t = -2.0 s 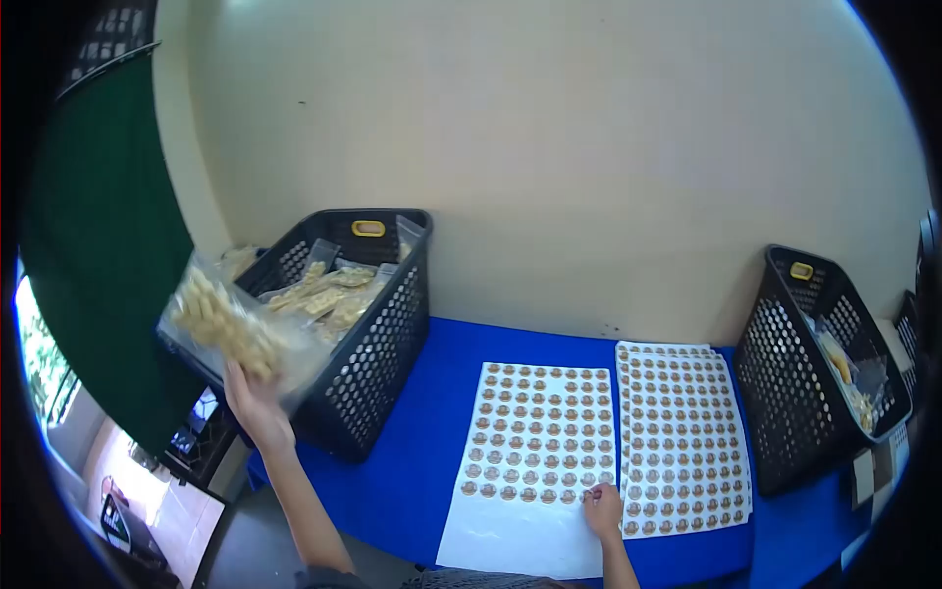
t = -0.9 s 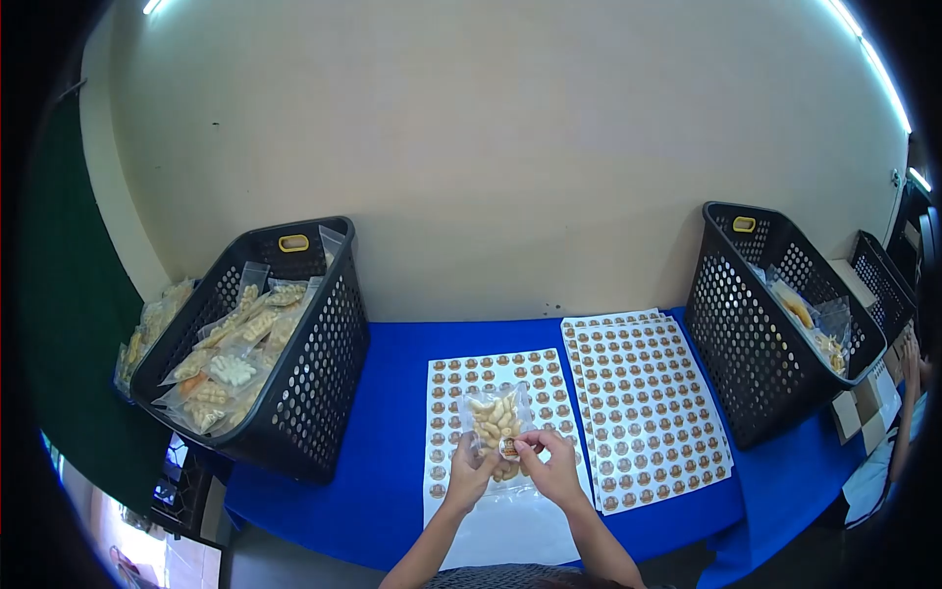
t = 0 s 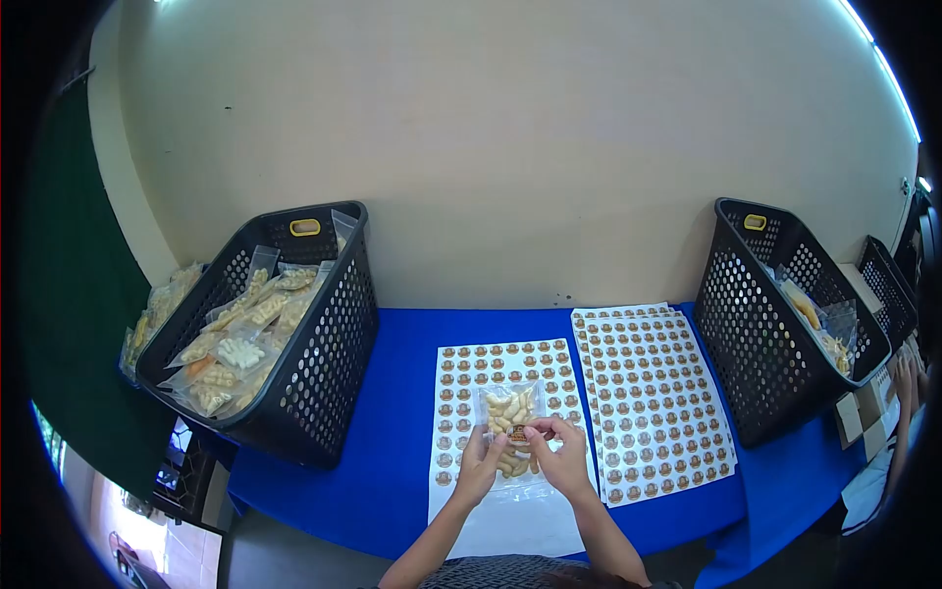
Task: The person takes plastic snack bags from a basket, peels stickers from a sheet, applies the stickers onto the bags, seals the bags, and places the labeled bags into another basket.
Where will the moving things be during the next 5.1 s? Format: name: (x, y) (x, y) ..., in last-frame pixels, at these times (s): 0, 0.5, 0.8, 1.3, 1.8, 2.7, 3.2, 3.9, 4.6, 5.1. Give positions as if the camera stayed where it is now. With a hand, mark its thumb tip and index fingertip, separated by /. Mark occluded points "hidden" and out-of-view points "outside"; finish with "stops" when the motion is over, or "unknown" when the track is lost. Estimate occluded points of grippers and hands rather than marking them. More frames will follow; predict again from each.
clear zip bag of pale snack sticks: (511, 430) (510, 433) (489, 417) (486, 417) (510, 432) (524, 446) (520, 458) (522, 455) (505, 482) (502, 476)
round brown sticker: (520, 434) (521, 435) (546, 424) (550, 427) (516, 441) (519, 456) (518, 469) (521, 467) (504, 490) (501, 488)
left hand: (502, 435)/(495, 426) (502, 439)/(498, 427) (471, 433)/(468, 419) (454, 433)/(478, 426) (512, 461)/(498, 446) (517, 461)/(485, 437) (514, 465)/(498, 445) (523, 471)/(512, 446) (486, 428)/(492, 430) (501, 450)/(494, 447)
right hand: (529, 434)/(531, 430) (530, 434)/(532, 431) (557, 425)/(558, 423) (563, 424)/(561, 421) (526, 439)/(529, 432) (521, 448)/(519, 443) (522, 461)/(518, 453) (524, 447)/(522, 446) (498, 483)/(501, 468) (501, 477)/(502, 463)

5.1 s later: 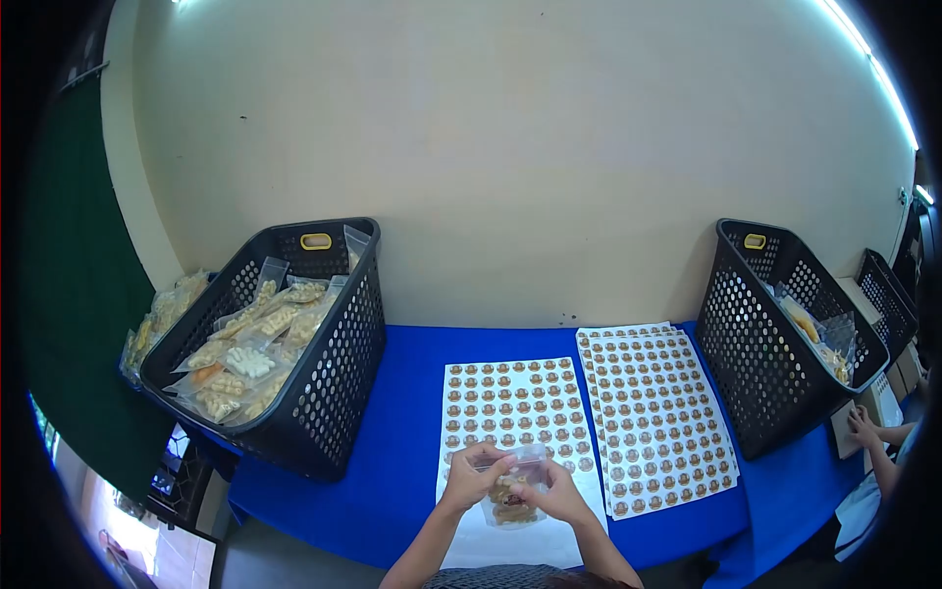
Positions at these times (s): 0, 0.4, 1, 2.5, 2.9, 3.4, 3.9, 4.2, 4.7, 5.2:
clear zip bag of pale snack sticks: (515, 486) (517, 486) (519, 476) (510, 468) (513, 499) (510, 494) (503, 462) (513, 467) (513, 478) (510, 484)
left hand: (514, 461)/(507, 458) (517, 463)/(507, 445) (515, 467)/(509, 451) (519, 469)/(507, 439) (512, 479)/(515, 475) (496, 483)/(484, 480) (529, 501)/(509, 458) (509, 479)/(499, 460) stops
right hand: (514, 487)/(514, 474) (524, 475)/(516, 468) (529, 473)/(519, 461) (509, 493)/(507, 464) (521, 481)/(516, 465) (518, 483)/(525, 482) (519, 484)/(516, 456) (526, 470)/(556, 436) (517, 477)/(516, 473) (515, 487)/(515, 481)

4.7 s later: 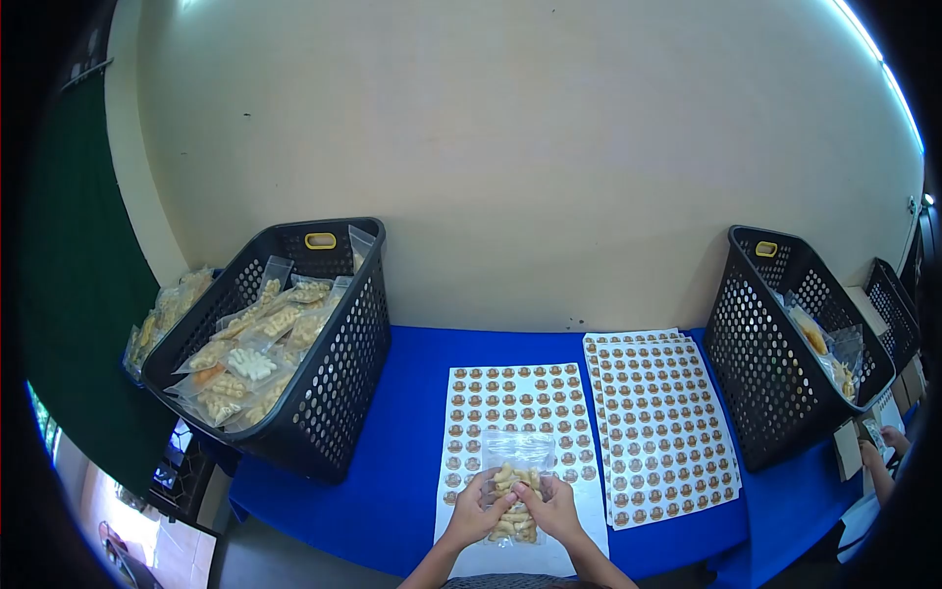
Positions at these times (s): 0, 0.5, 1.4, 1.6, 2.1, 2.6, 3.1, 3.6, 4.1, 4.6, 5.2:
clear zip bag of pale snack sticks: (515, 490) (511, 495) (529, 492) (518, 512) (514, 522) (509, 505) (520, 528) (513, 531) (511, 488) (521, 518) (520, 498)
round brown sticker: hidden hidden (532, 503) (520, 518) (518, 529) (513, 505) (523, 532) (516, 531) hidden hidden hidden
left hand: (514, 495)/(501, 471) (509, 491)/(500, 475) (532, 506)/(518, 478) (494, 474)/(498, 475) (525, 501)/(521, 501) (501, 479)/(504, 479) (517, 487)/(516, 496) (506, 483)/(515, 489) (538, 510)/(518, 468) (522, 500)/(519, 503) (518, 497)/(513, 482)
right hand: (519, 489)/(518, 484) (516, 497)/(516, 492) (537, 480)/(534, 486) (518, 508)/(528, 514) (544, 482)/(538, 494) (514, 512)/(526, 507) (539, 492)/(532, 500) (533, 492)/(526, 496) (520, 505)/(512, 476) (538, 491)/(530, 488) (528, 507)/(529, 493)

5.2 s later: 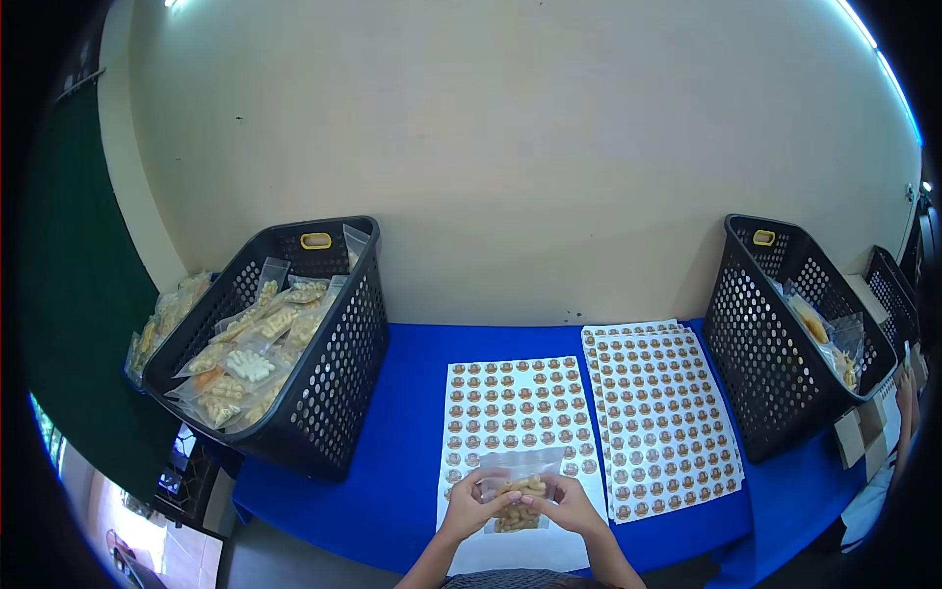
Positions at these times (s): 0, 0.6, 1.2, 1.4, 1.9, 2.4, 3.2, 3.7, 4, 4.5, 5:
clear zip bag of pale snack sticks: (518, 493) (519, 498) (496, 475) (510, 479) (786, 357) (904, 356) hidden hidden hidden hidden hidden
left hand: (516, 492)/(511, 477) (514, 499)/(510, 497) (507, 481)/(494, 467) (516, 484)/(506, 472) (469, 472)/(463, 463) (467, 469)/(468, 459) (453, 463)/(461, 458) (437, 466)/(445, 467) unknown
right hand: (526, 502)/(527, 488) (524, 503)/(533, 477) (525, 494)/(541, 464) (540, 505)/(548, 479) (771, 406)/(787, 383) (897, 360)/(902, 367) (866, 376)/(876, 371) (829, 393)/(840, 381) (576, 504)/(596, 477) (537, 520)/(551, 494) (521, 520)/(532, 494)

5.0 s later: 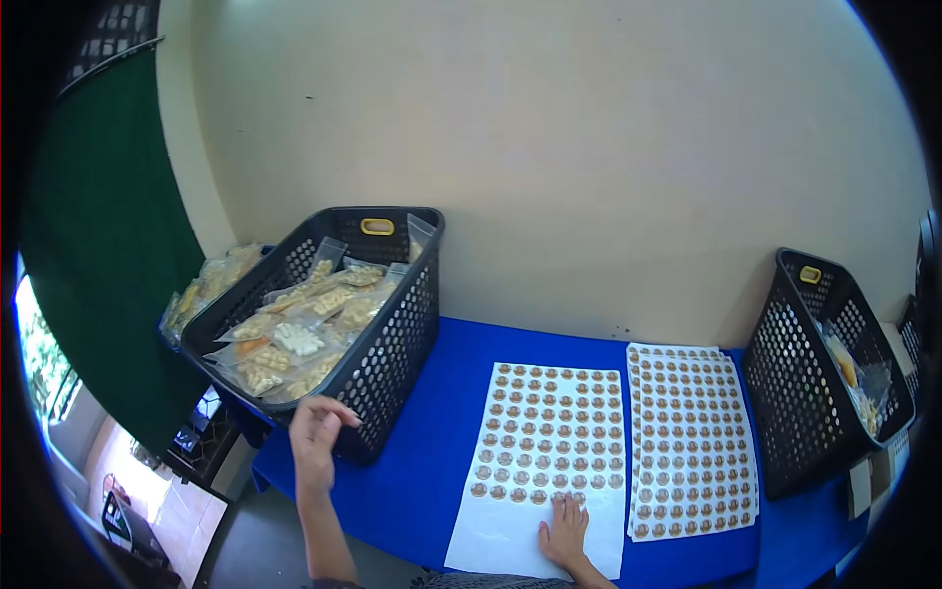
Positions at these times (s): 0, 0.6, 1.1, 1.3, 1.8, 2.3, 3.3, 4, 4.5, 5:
clear zip bag of curved yellow snacks: hidden hidden (349, 317) (349, 317) (356, 312) (316, 237) (527, 460) (528, 493) stops
round brown sticker: hidden hidden hidden hidden hidden (558, 498) (577, 495) (571, 497) (531, 509) (530, 505)
left hand: (332, 415)/(338, 411) (317, 337)/(294, 295) (355, 369)/(340, 330) (353, 369)/(354, 357) (342, 351)/(344, 346) (274, 256)/(272, 254) (475, 432)/(482, 428) (510, 446)/(502, 433) stops
right hand: (544, 525)/(559, 500) (544, 525)/(557, 502) (542, 525)/(555, 503) (543, 525)/(555, 502) (549, 519)/(560, 499) (557, 504)/(564, 497) (565, 499)/(574, 490) (595, 493)/(610, 469) (548, 508)/(559, 486) (546, 503)/(559, 483)

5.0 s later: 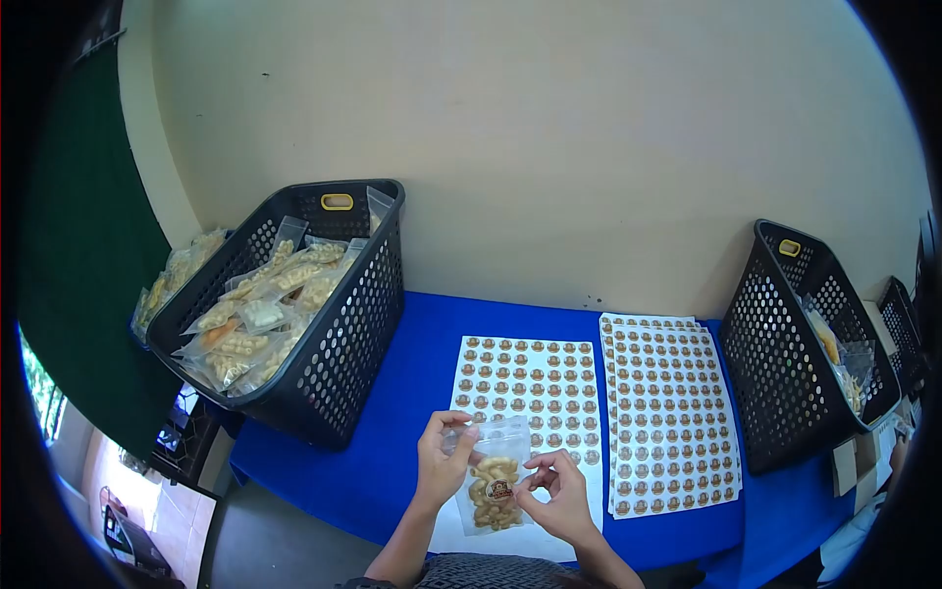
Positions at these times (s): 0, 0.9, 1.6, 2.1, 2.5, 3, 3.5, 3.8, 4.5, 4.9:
clear zip bag of curved yellow snacks: (493, 479) (538, 459) (536, 465) (543, 472) (535, 473) (517, 497) (525, 507) (534, 512) (524, 502) (528, 501)
round brown sticker: (500, 492) (540, 467) (532, 476) (542, 484) (532, 482) (513, 509) (524, 518) (536, 524) (524, 510) (529, 509)
left hand: (473, 429)/(466, 419) (523, 465)/(514, 445) (530, 474)/(529, 464) (538, 493)/(532, 470) (528, 474)/(524, 473) (503, 467)/(505, 465) (524, 477)/(523, 481) (536, 485)/(530, 488) (529, 484)/(527, 476) (527, 483)/(529, 473)
right hand: (518, 489)/(529, 468) (543, 461)/(531, 469) (543, 479)/(533, 474) (558, 471)/(535, 471) (538, 488)/(527, 477) (499, 516)/(501, 483) (543, 497)/(538, 486) (553, 491)/(550, 490) (547, 496)/(536, 483) (550, 479)/(546, 478)

